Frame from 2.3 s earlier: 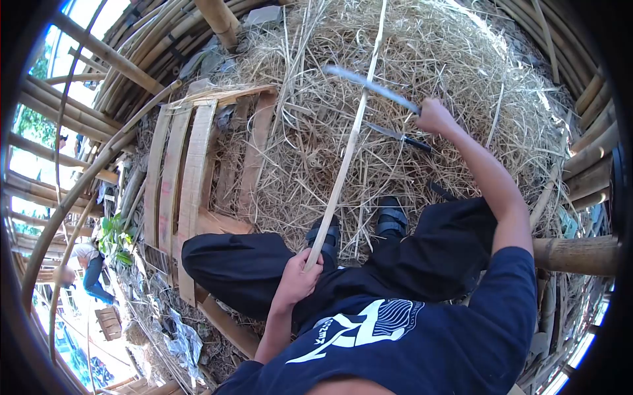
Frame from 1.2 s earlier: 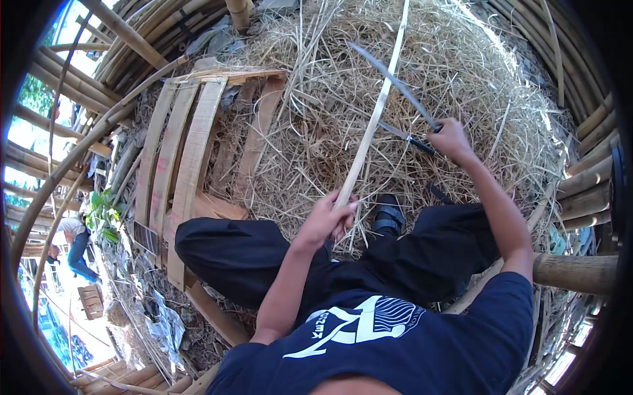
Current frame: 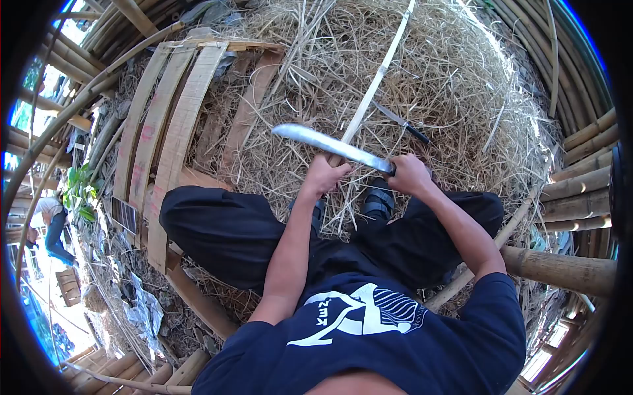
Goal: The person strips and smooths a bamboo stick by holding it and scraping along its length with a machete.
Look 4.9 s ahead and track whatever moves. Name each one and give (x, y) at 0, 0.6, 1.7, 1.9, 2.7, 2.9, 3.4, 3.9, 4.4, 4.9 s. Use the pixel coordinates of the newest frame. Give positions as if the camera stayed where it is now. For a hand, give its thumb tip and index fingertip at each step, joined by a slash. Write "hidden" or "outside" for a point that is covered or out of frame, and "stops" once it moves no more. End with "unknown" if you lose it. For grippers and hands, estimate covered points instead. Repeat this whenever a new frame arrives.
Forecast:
long pale bamboo stick: (376, 84) (378, 90) (374, 94) (373, 91) (366, 104) (372, 102) (369, 108) (372, 101) (375, 99) (387, 88)
machete with dark handle: (344, 150) (350, 157) (351, 129) (340, 149) (456, 99) (390, 107) (339, 150) (368, 126) (412, 90) (366, 147)
left hand: (352, 166)/(345, 164) (351, 166)/(347, 169) (337, 172)/(333, 185) (336, 171)/(330, 184) (323, 189)/(322, 197) (336, 182)/(334, 193) (335, 184)/(331, 191) (328, 194)/(325, 203) (329, 190)/(329, 204) (348, 192)/(344, 194)
right hand: (388, 175)/(394, 170) (399, 169)/(402, 163) (400, 160)/(402, 156) (390, 174)/(392, 169) (448, 133)/(451, 142) (416, 148)/(420, 148) (388, 169)/(392, 164) (412, 148)/(417, 145) (421, 136)/(425, 139) (419, 142)/(420, 135)

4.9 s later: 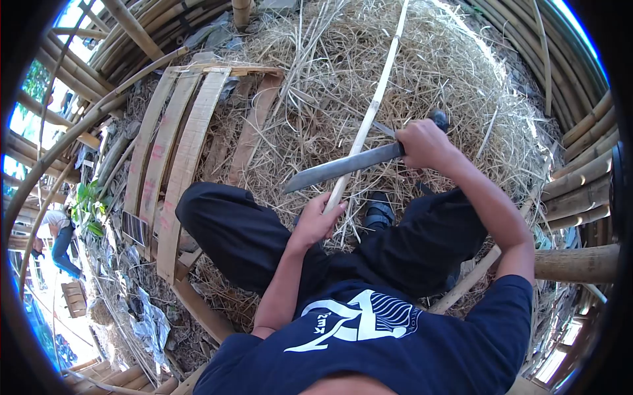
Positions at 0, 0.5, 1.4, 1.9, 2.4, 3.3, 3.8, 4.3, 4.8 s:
long pale bamboo stick: (376, 104) (384, 83) (370, 89) (368, 100) (366, 100) (368, 101) (367, 103) stops
machete with dark handle: (360, 161) (367, 131) (356, 146) (374, 116) (360, 145) (374, 120) (372, 123) (362, 144) (400, 98)
left hand: (345, 204)/(341, 206) (358, 180)/(350, 191) (353, 167)/(347, 181) (353, 170)/(348, 186) (349, 170)/(342, 187) (351, 172)/(347, 186) (349, 174)/(343, 187) (351, 176)/(346, 187) (348, 178)/(340, 190)
right hand: (409, 153)/(410, 146) (415, 133)/(418, 128) (400, 157)/(405, 153) (416, 141)/(419, 141) (412, 156)/(413, 153) (418, 148)/(420, 148) (419, 148)/(419, 147) (415, 154)/(415, 152) (435, 131)/(437, 131)

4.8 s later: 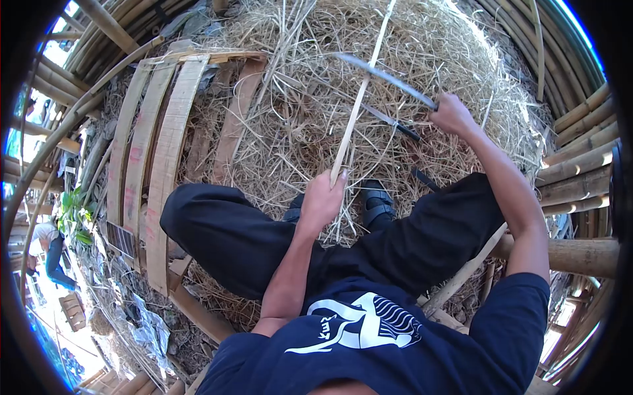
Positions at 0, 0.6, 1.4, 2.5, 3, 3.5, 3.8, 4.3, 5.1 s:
machete with dark handle: (398, 83) (367, 104) (380, 95) (344, 157) (363, 112) (419, 74) (374, 106) (344, 152) (415, 81)
left hand: (345, 171)/(336, 184) (339, 173)/(329, 182) (338, 177)/(327, 183) (335, 180)/(325, 188) (338, 180)/(326, 191) (330, 180)/(320, 190) (342, 190)/(332, 191) (346, 177)/(341, 176) (334, 186)/(331, 187)
right hand: (436, 119)/(437, 119) (417, 131)/(419, 129) (428, 123)/(430, 120) (404, 152)/(405, 147) (417, 132)/(419, 129) (447, 109)/(450, 111) (425, 128)/(427, 125) (400, 163)/(403, 157) (449, 115)/(451, 114)

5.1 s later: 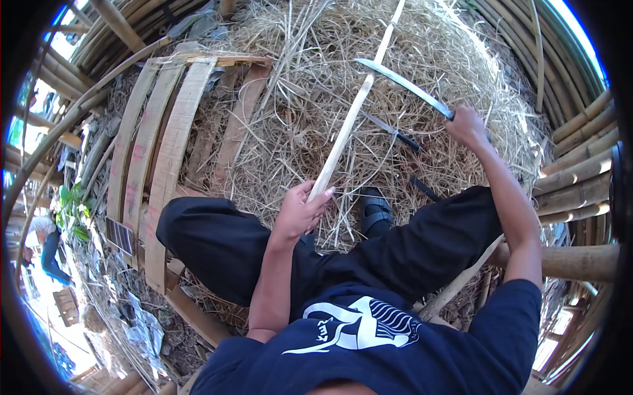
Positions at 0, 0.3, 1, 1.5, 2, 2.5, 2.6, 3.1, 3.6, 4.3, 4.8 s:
long pale bamboo stick: (358, 102) (363, 105) (367, 114) (366, 117) (367, 115) (369, 114) (368, 107) (370, 105) (373, 104) stops
machete with dark handle: (415, 91) (357, 131) (370, 124) (371, 133) (372, 128) (373, 121) (369, 120) (374, 108) (375, 103) (352, 127) (357, 124)
left hand: (335, 190)/(332, 192) (341, 190)/(341, 184) (349, 188)/(347, 185) (347, 189)/(344, 186) (347, 187)/(345, 188) (350, 185)/(346, 187) (346, 181)/(343, 185) (347, 179)/(346, 186) (346, 184)/(344, 189) stops
right hand: (448, 125)/(450, 123) (416, 153)/(415, 149) (420, 144)/(422, 141) (421, 146)/(421, 143) (420, 145)/(421, 143) (418, 138)/(419, 138) (417, 139)/(420, 137) (416, 133)/(419, 134) (417, 131)/(420, 131) (407, 145)/(407, 142) (409, 138)/(410, 138)

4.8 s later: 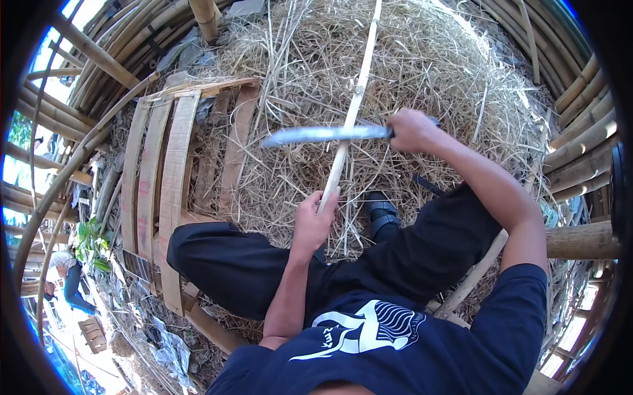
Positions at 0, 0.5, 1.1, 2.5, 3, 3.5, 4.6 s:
long pale bamboo stick: (354, 107) (354, 106) (351, 105) (352, 105) (351, 113) (344, 118) (342, 128)
machete with dark handle: (344, 132) (357, 117) (384, 82) (320, 179) (320, 188) (330, 160) (323, 168)
left hand: (338, 194)/(338, 203) (336, 194)/(336, 203) (329, 197)/(328, 206) (341, 189)/(340, 188) (337, 195)/(335, 191) (328, 196)/(327, 191) (324, 200)/(322, 189)
right hand: (399, 138)/(401, 137) (409, 130)/(409, 128) (430, 114)/(429, 111) (377, 191)/(380, 187) (377, 189)/(374, 180) (388, 176)/(383, 169) (382, 179)/(376, 171)

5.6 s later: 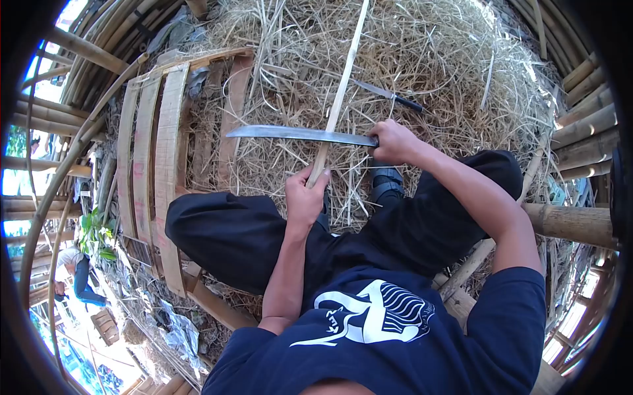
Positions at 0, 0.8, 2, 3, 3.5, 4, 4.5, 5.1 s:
long pale bamboo stick: (341, 94) (340, 93) (335, 93) (344, 87) (349, 77) (345, 77) (345, 89) (337, 87)
machete with dark handle: (316, 135) (314, 142) (304, 150) (390, 55) (313, 126) (311, 155) (316, 160) (310, 117)
left hand: (328, 171)/(329, 167) (326, 169)/(327, 164) (321, 169)/(325, 166) (322, 183)/(329, 176) (340, 174)/(333, 181) (339, 167)/(333, 160) (338, 175)/(331, 172) (331, 181)/(325, 185)
right hand: (378, 145)/(372, 138) (376, 142)/(372, 136) (367, 158)/(360, 148) (409, 96)/(413, 95) (371, 147)/(371, 140) (371, 167)/(368, 157) (373, 150)/(373, 142) (369, 146)/(368, 141)

